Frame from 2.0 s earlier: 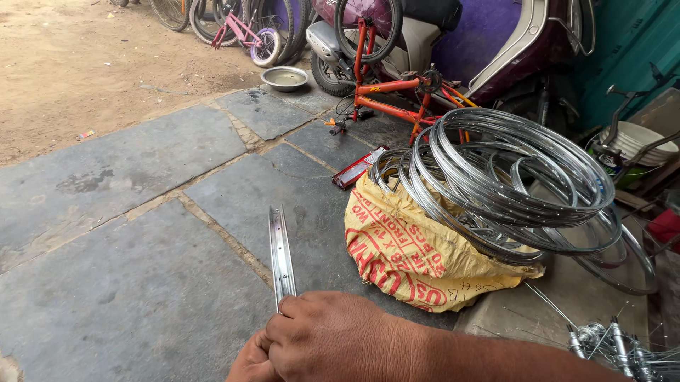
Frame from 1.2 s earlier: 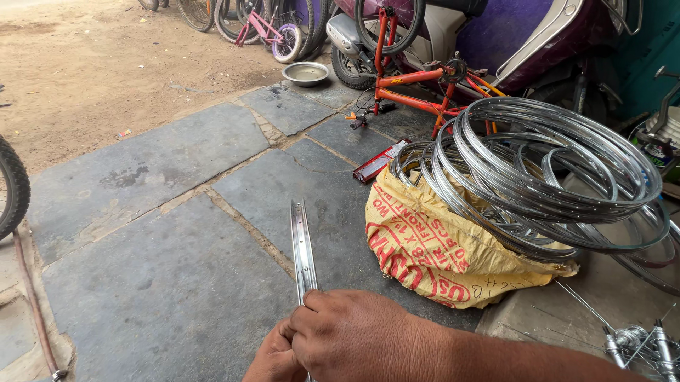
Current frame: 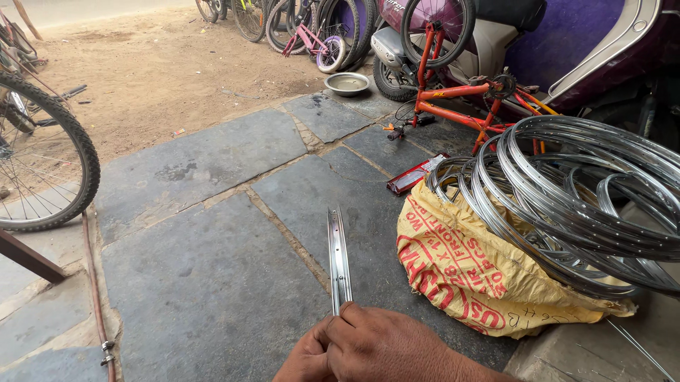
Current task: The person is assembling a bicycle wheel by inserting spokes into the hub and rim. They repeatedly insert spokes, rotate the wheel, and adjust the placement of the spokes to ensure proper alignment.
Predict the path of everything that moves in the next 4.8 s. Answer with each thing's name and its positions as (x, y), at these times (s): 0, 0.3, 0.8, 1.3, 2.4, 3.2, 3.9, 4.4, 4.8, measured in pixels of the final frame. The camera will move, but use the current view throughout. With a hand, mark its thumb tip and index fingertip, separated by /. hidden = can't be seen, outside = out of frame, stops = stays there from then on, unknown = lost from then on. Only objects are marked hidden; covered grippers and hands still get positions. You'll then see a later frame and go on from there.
partly laced chrome bicycle wheel: (340, 281) (343, 283) (335, 284) (335, 292) (339, 287) (336, 280) (340, 295) (348, 324) (367, 338)
handful of steel spokes: hidden hidden hidden hidden hidden (407, 347) (418, 334) (366, 225) (369, 254)
left hand: (348, 344)/(356, 324) (348, 344)/(359, 329) (357, 335)/(365, 331) (346, 332)/(353, 337) (325, 333)/(334, 315) (323, 316)/(333, 314) (338, 328)/(325, 297) (294, 313)/(318, 315) (359, 340)/(360, 350)
right hand: (348, 358)/(354, 347) (347, 359)/(355, 349) (337, 366)/(340, 352) (350, 349)/(354, 336) (410, 354)/(423, 353) (407, 360)/(410, 363) (415, 330)/(412, 332) (349, 268)/(380, 236) (377, 308)/(399, 261)

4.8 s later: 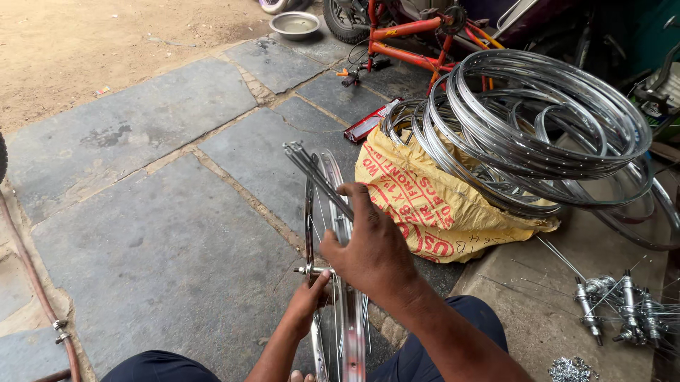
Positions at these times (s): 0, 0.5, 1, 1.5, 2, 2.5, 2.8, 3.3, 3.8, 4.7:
partly laced chrome bicycle wheel: (334, 272) (383, 263) (380, 267) (385, 262) (391, 250) (395, 246) (382, 240) (388, 243) stops
handful of steel spokes: (324, 187) (519, 276) (507, 277) (529, 265) (446, 230) (456, 227) (450, 225) (436, 203) (384, 182) (450, 209)
left hand: (326, 274)/(328, 283) (400, 278)/(375, 274) (401, 285)/(378, 274) (387, 241)/(382, 245) (356, 217)/(386, 228) (423, 255)/(423, 273) (414, 250)/(407, 253) (406, 238)/(400, 246) (376, 222)/(373, 236) (410, 241)/(405, 249)
right hand: (334, 235)/(352, 190) (520, 302)/(531, 291) (513, 298)/(522, 295) (531, 284)/(535, 291) (450, 223)/(443, 214) (446, 233)/(435, 229) (438, 233)/(426, 226) (435, 232)/(428, 226) (436, 236)/(438, 230) (442, 228)/(436, 225)

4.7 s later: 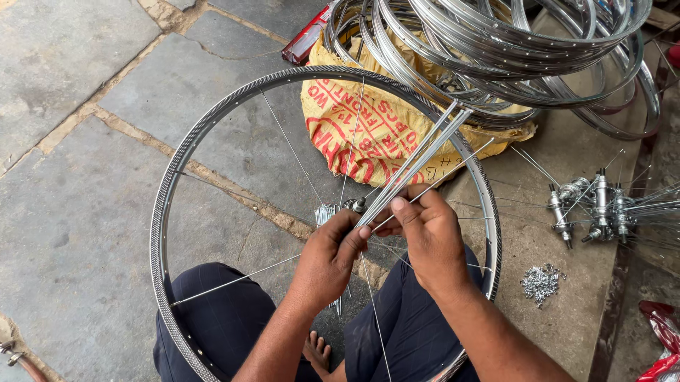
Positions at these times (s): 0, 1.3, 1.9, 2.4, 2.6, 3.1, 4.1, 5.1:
handful of steel spokes: (408, 172) (323, 132) (327, 132) (322, 147) (311, 138) (384, 156) (352, 142) (277, 140)
left hand: (361, 223)/(358, 230) (320, 205)/(328, 195) (321, 205)/(330, 200) (316, 205)/(325, 199) (304, 203)/(312, 193) (341, 219)/(349, 216) (325, 214)/(334, 213) (291, 202)/(299, 203)
right hand: (399, 202)/(392, 195) (405, 182)/(405, 181) (377, 210)/(378, 201) (380, 201)/(379, 198) (366, 211)/(368, 205) (368, 198)/(365, 190) (348, 189)/(345, 179) (344, 193)/(343, 187)

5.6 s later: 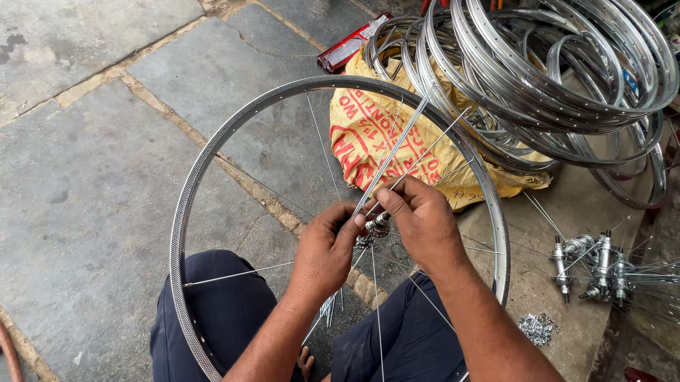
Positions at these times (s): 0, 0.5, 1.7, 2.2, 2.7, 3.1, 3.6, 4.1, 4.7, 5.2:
partly laced chrome bicycle wheel: (354, 230) (361, 232) (377, 235) (371, 230) (384, 224) (382, 225) (375, 226) (398, 230) (360, 228) (353, 235)
handful of steel spokes: (393, 154) (349, 132) (370, 151) (391, 162) (388, 159) (381, 159) hidden hidden hidden hidden
single steel spoke: hidden hidden hidden hidden hidden hidden (495, 185) (508, 327) hidden hidden
left hand: (356, 212)/(360, 214) (337, 203)/(342, 185) (363, 216)/(370, 216) (369, 224)/(376, 231) (371, 223)/(377, 231) (371, 221)/(379, 227) (385, 245)/(385, 240) (417, 250)/(411, 232) (420, 248)/(415, 235) (415, 269)/(410, 249)
right hand: (390, 189)/(386, 192) (408, 185)/(408, 186) (437, 207)/(422, 218) (442, 211)/(426, 218) (424, 211)/(426, 205) (414, 222)/(409, 202) (459, 214)/(451, 210) (509, 358)/(519, 350) (522, 254)/(505, 253) (497, 239)/(482, 242)

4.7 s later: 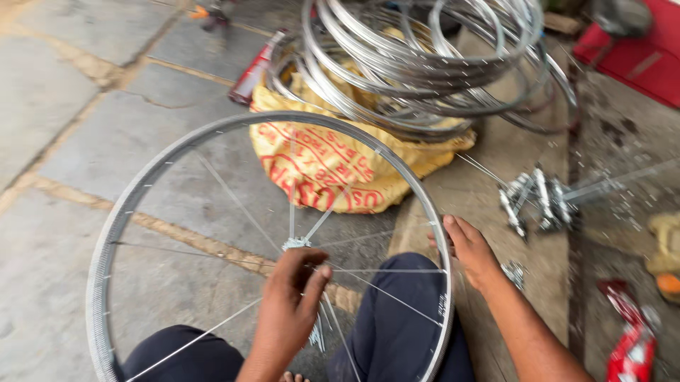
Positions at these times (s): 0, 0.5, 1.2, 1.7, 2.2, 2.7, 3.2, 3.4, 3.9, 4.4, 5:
partly laced chrome bicycle wheel: (282, 265) (280, 274) (326, 239) (273, 255) (195, 278) (193, 266) (128, 316) (140, 304) (172, 281) (146, 311) (172, 341)
left hand: (327, 271)/(321, 259) (318, 300)/(312, 280) outside (43, 358)/(76, 344) (86, 367)/(120, 348) (127, 362)/(145, 327) outside/(111, 341) (156, 381)/(116, 342) outside/(126, 348) (103, 329)/(79, 304) (57, 342)/(69, 317)
right hand: (448, 223)/(437, 226) (423, 218)/(414, 224) (456, 208)/(447, 207) unknown

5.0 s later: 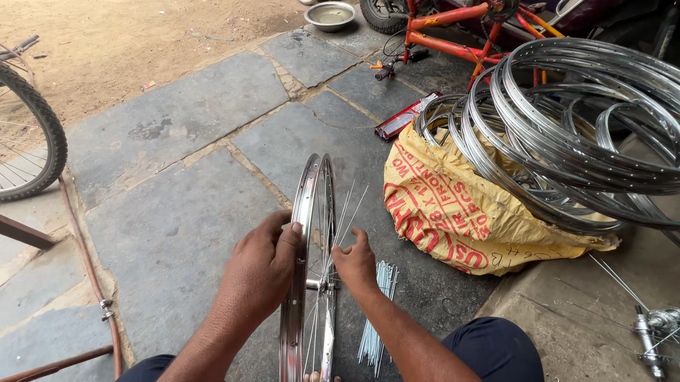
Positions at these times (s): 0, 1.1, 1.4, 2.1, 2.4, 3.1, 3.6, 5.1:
partly laced chrome bicycle wheel: (312, 278) (291, 284) (318, 278) (310, 282) (303, 298) (315, 297) (320, 290) hidden
left hand: (294, 226)/(290, 219) (288, 179)/(286, 204) (315, 189)/(321, 202) (294, 197)/(303, 200) (289, 207)/(307, 208) (302, 280)/(321, 262) (312, 268)/(330, 280) unknown
right hand: (335, 249)/(353, 235) (295, 273)/(297, 257) (318, 274)/(314, 265) (298, 265)/(313, 232) (344, 252)/(365, 220) (338, 254)/(338, 251) (324, 250)/(319, 248) outside

